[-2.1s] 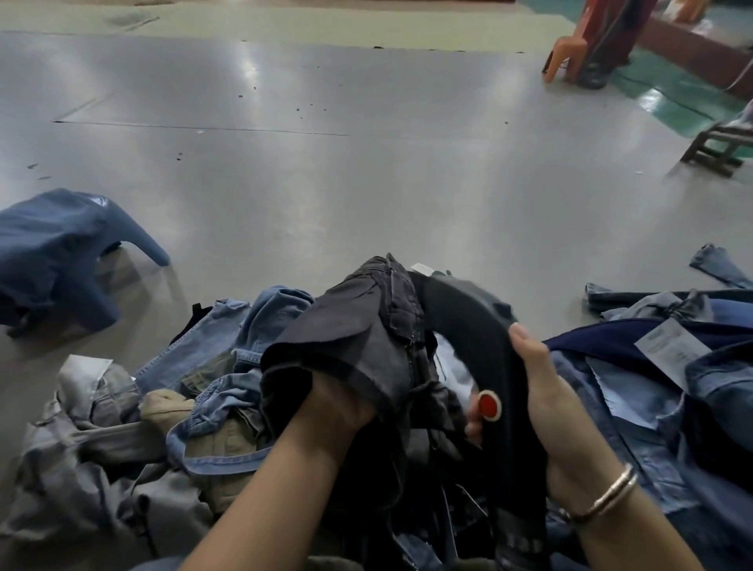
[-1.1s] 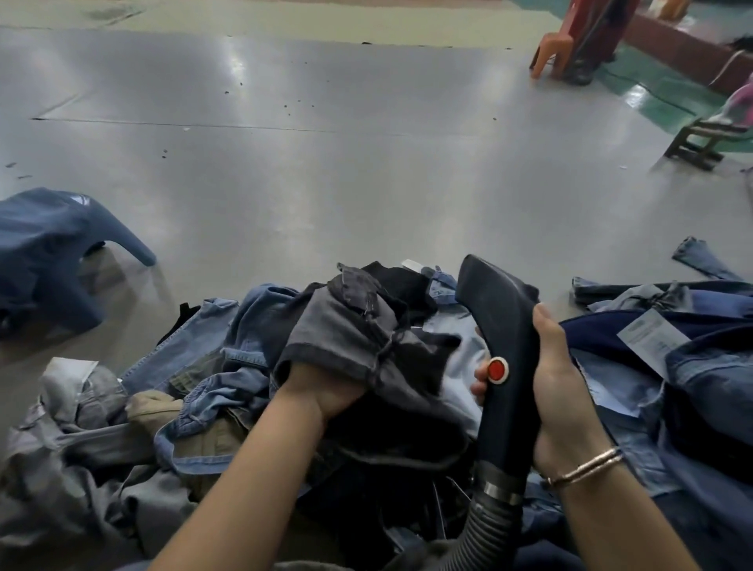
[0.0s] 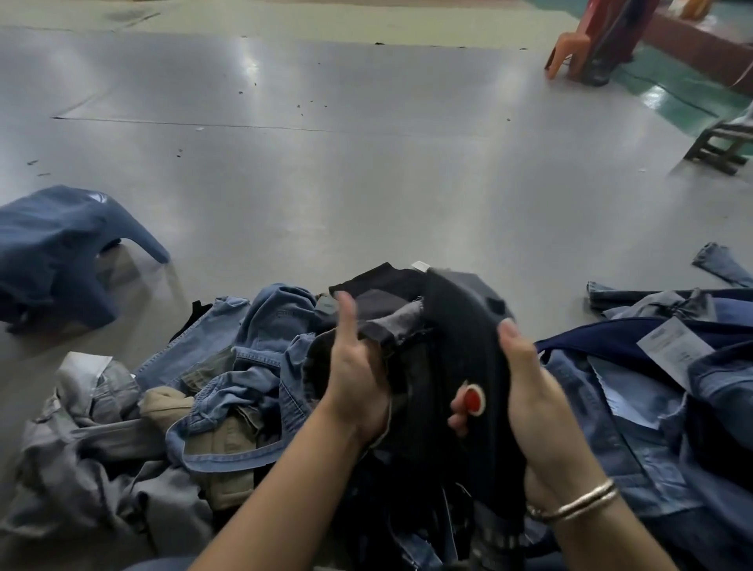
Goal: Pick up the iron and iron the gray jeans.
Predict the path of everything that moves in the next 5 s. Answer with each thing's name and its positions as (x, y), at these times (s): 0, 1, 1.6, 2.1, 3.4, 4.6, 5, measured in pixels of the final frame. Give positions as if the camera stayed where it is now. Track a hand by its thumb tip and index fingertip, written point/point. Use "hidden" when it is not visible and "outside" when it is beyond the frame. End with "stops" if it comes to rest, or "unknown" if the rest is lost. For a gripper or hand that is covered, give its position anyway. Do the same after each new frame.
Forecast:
black handheld steam iron with red button and hose: (482, 367) (542, 346) (540, 366) (485, 391) (465, 402) (529, 375) (478, 390)
dark gray jeans: (394, 347) (416, 362) (394, 369) (380, 350) (348, 340) (361, 376) (375, 381)
left hand: (359, 294)/(438, 307) (412, 329)/(440, 323) (408, 358)/(423, 337) (405, 370)/(421, 334) (369, 336)/(389, 329) (287, 400)/(295, 406) (369, 363)/(358, 323)
right hand: (499, 318)/(445, 370) (557, 296)/(506, 340) (543, 312)/(495, 365) (485, 334)/(448, 403) (467, 348)/(432, 431) (538, 327)/(499, 371) (475, 349)/(451, 403)

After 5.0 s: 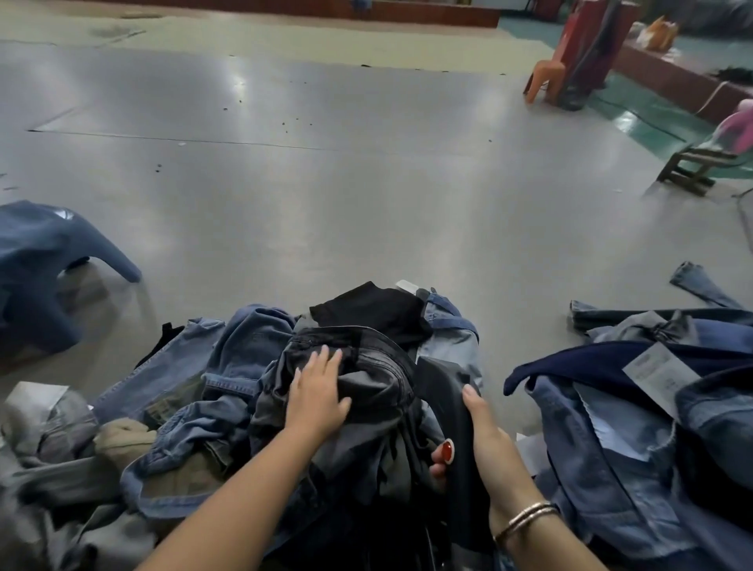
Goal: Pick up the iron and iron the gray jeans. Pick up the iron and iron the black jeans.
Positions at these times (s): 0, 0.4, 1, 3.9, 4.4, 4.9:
black handheld steam iron with red button and hose: (459, 430) (441, 439) (449, 437) (528, 421) (517, 402) (508, 385)
dark gray jeans: (353, 412) (345, 432) (353, 438) (661, 370) stops
black jean shorts: (374, 312) (374, 312) (374, 312) (374, 312) (375, 312) (398, 343)
left hand: (347, 393)/(336, 349) (361, 461)/(370, 451) (343, 413)/(341, 396) (410, 358)/(424, 361) (370, 339)/(371, 322) (360, 386)/(365, 386)
right hand: (456, 382)/(430, 444) (440, 398)/(422, 462) (448, 395)/(431, 461) (508, 391)/(506, 421) unknown

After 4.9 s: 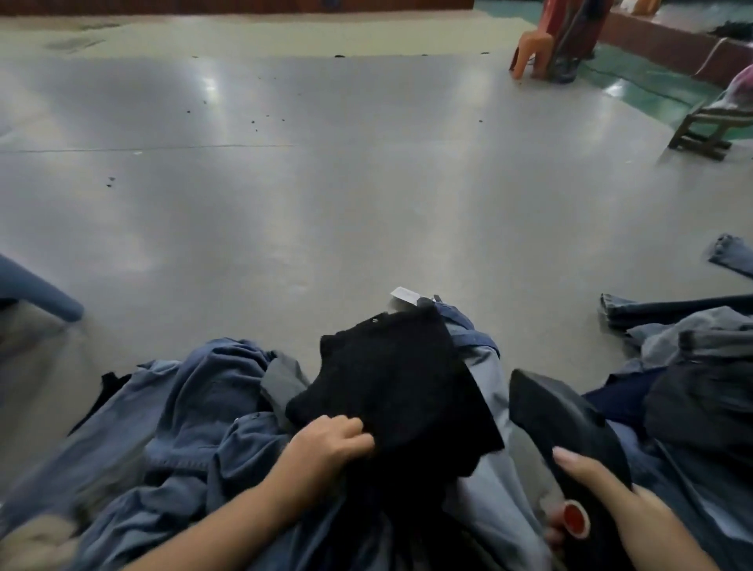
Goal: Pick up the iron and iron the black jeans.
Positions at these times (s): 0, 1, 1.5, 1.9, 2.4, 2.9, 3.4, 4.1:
black handheld steam iron with red button and hose: (582, 465) outside outside outside outside outside outside outside
black jean shorts: (400, 394) (508, 561) outside outside outside outside outside outside
left hand: (350, 461)/(358, 463) (449, 409)/(481, 394) outside/(203, 551) outside/(274, 565) (275, 496)/(270, 490) (277, 504)/(282, 477) (370, 541)/(366, 550) (309, 525)/(326, 511)
right hand: (543, 450)/(535, 476) outside outside (557, 569)/outside outside outside (541, 561)/outside (538, 569)/outside

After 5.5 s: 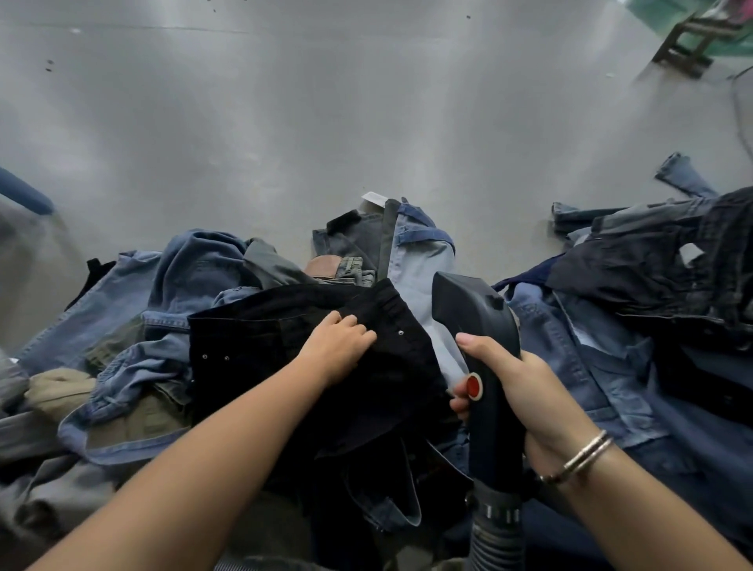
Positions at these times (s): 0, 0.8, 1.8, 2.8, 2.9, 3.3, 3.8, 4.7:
black handheld steam iron with red button and hose: (492, 367) (587, 335) (468, 363) (481, 278) (480, 268) (494, 254) (386, 343) (423, 304)
black jean shorts: (320, 363) (338, 299) (342, 376) (348, 416) (346, 384) (139, 341) (93, 356) (97, 322)
left hand: (353, 359)/(362, 345) (328, 249)/(361, 245) (341, 306)/(339, 322) (320, 297)/(371, 303) (346, 330)/(385, 320) (244, 252)/(242, 209) (280, 296)/(285, 250) (249, 309)/(290, 273)
right hand: (451, 334)/(455, 362) (563, 306)/(528, 332) (429, 339)/(433, 355) (449, 243)/(446, 271) (447, 234)/(448, 265) (501, 184)/(449, 244) (377, 267)/(352, 381) (416, 246)/(379, 343)

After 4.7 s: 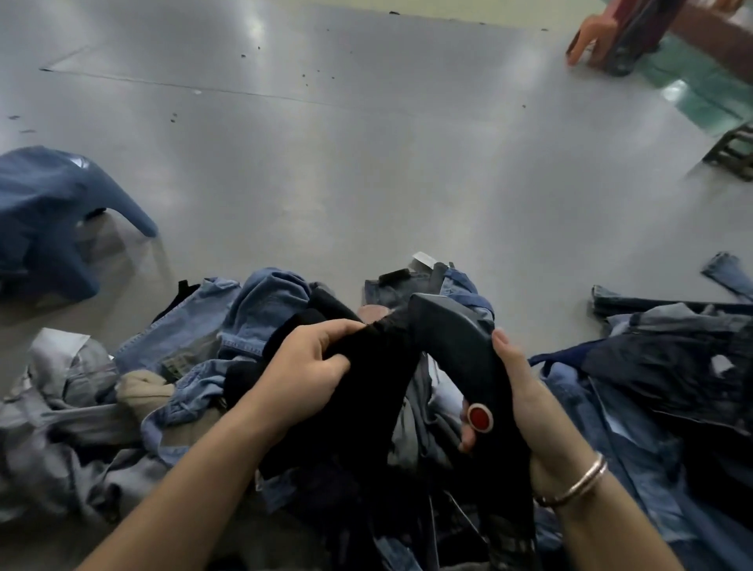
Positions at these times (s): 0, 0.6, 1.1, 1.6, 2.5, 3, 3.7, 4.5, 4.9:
black handheld steam iron with red button and hose: (488, 383) (496, 422) (481, 438) (511, 392) (544, 361) (524, 357) (516, 405) (521, 390) (499, 403)
black jean shorts: (353, 383) (341, 393) (348, 399) (380, 387) (437, 398) (374, 422) (373, 436) (393, 433) (387, 443)
left hand: (345, 358)/(386, 339) (327, 364)/(372, 347) (337, 376)/(384, 365) (353, 361)/(374, 359) (403, 351)/(442, 348) (345, 312)/(363, 296) (325, 290)/(395, 290) (310, 292)/(418, 298) (327, 297)/(421, 306)
right hand: (489, 340)/(449, 405) (487, 363)/(441, 429) (472, 374)/(435, 442) (545, 352)/(460, 353) (583, 312)/(518, 336) (553, 303)/(494, 329) (524, 340)/(446, 393) (525, 323)/(465, 389) (509, 331)/(447, 395)

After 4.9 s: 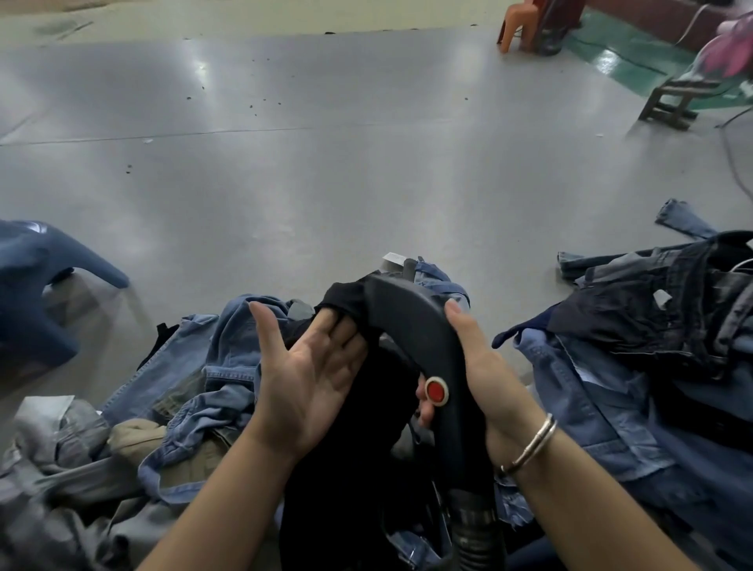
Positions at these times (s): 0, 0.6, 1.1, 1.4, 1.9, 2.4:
black handheld steam iron with red button and hose: (445, 365) (469, 335) (430, 356) (426, 358) (443, 334) (459, 340)
black jean shorts: (353, 424) (371, 416) (374, 411) (377, 407) (387, 391) (349, 391)
left hand: (270, 299)/(368, 295) (288, 308)/(386, 309) (390, 338)/(402, 331) (372, 335)/(394, 328) (366, 348)/(397, 336) (338, 356)/(334, 303)
right hand: (440, 298)/(400, 368) (473, 275)/(426, 330) (439, 301)/(392, 331) (434, 306)/(397, 317) (453, 287)/(414, 312) (460, 282)/(419, 332)

